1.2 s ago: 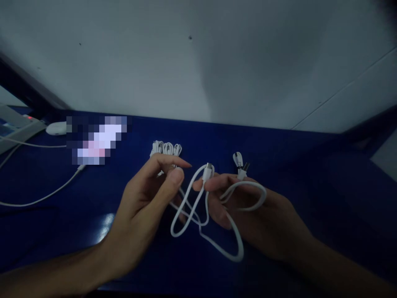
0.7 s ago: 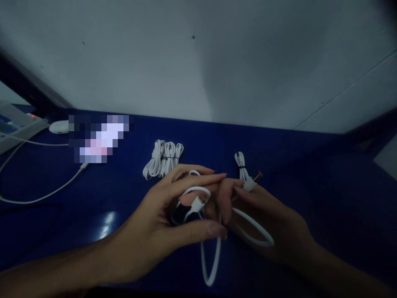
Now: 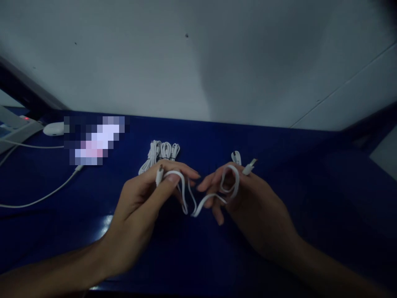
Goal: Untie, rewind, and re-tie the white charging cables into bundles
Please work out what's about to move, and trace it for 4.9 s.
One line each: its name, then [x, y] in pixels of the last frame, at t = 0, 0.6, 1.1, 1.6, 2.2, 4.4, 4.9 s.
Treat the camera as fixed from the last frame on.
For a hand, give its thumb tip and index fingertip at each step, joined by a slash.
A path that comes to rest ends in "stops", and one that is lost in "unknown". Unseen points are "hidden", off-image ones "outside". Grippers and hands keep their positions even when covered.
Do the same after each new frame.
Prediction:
white USB charging cable: [202, 197] [199, 190] [205, 192] [208, 187] [202, 188] [194, 179] [194, 178]
left hand: [180, 169]/[197, 180] [180, 167]/[195, 191] [184, 172]/[202, 180] [193, 182]/[201, 184] [178, 166]/[202, 169] unknown
right hand: [228, 166]/[212, 187] [213, 184]/[204, 188] [212, 176]/[212, 188] [208, 181]/[214, 189] [215, 171]/[224, 194] [225, 165]/[213, 172] [226, 170]/[213, 177]

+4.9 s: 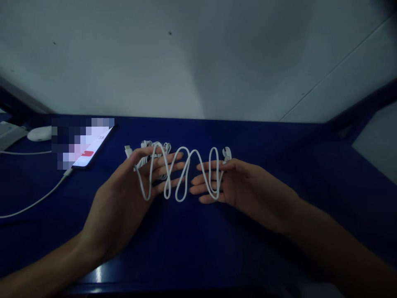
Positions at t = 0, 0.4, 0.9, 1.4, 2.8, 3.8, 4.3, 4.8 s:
white USB charging cable: [182, 172] [184, 173] [187, 176] [190, 176] [193, 184] [191, 178] stops
right hand: [213, 162]/[200, 170] [214, 160]/[200, 166] [208, 161]/[203, 172] [208, 163]/[204, 170] [213, 165]/[199, 172] [216, 160]/[202, 173] [208, 172]/[197, 177] [199, 175]/[203, 180]

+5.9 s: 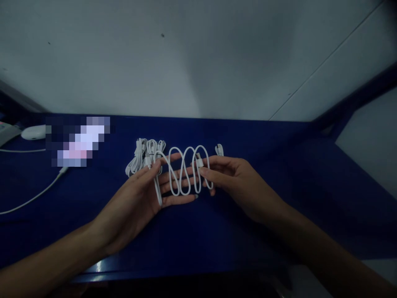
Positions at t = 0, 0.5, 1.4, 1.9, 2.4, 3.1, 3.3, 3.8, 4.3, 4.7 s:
right hand: [197, 170]/[192, 171] [201, 167]/[196, 169] [201, 168]/[197, 171] [200, 170]/[199, 170] [200, 169]/[199, 169] [197, 174]/[199, 170] [195, 175]/[198, 172] stops

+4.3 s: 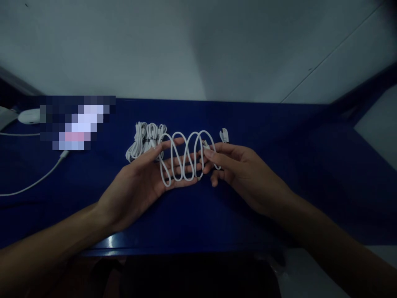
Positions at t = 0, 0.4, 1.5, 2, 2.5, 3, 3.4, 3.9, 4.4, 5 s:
left hand: [166, 143]/[184, 143] [166, 144]/[185, 142] [165, 143]/[183, 136] [166, 144]/[184, 142] [171, 150]/[187, 141] [177, 155]/[186, 139] [175, 154]/[184, 139] [173, 153]/[182, 141] [159, 139]/[183, 140] [148, 134]/[178, 138]

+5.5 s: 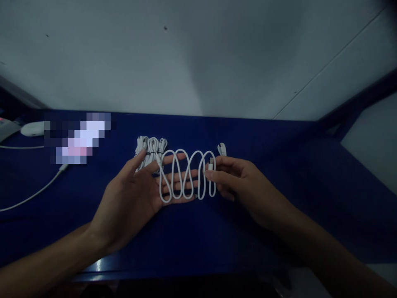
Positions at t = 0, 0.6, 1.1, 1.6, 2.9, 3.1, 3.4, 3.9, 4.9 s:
white USB charging cable: [187, 175] [186, 175] [186, 177] [185, 182] [182, 187] [182, 187] [184, 184] [185, 184] [191, 203]
left hand: [151, 149]/[181, 154] [152, 150]/[181, 152] [150, 150]/[181, 152] [156, 151]/[194, 159] [190, 181]/[198, 177] [193, 185]/[199, 177] [196, 195]/[197, 189] [195, 196]/[205, 183] [195, 224]/[204, 209]
right hand: [199, 169]/[202, 176] [201, 170]/[200, 178] [198, 171]/[202, 180] [196, 179]/[195, 182] [192, 197]/[194, 170] [193, 202]/[193, 171] [190, 199]/[195, 172] [191, 193]/[205, 170] [195, 196]/[185, 192]

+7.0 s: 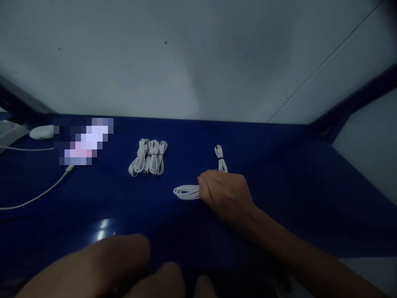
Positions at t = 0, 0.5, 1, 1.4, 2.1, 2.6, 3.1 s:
white USB charging cable: [194, 192] [190, 194] [189, 196] [192, 189] [188, 188] [188, 178] [189, 179]
right hand: [201, 175]/[205, 193] [198, 179]/[203, 195] [196, 180]/[202, 198] [198, 177]/[200, 192] [193, 171]/[199, 190] [189, 164]/[194, 179] [185, 172]/[199, 180]

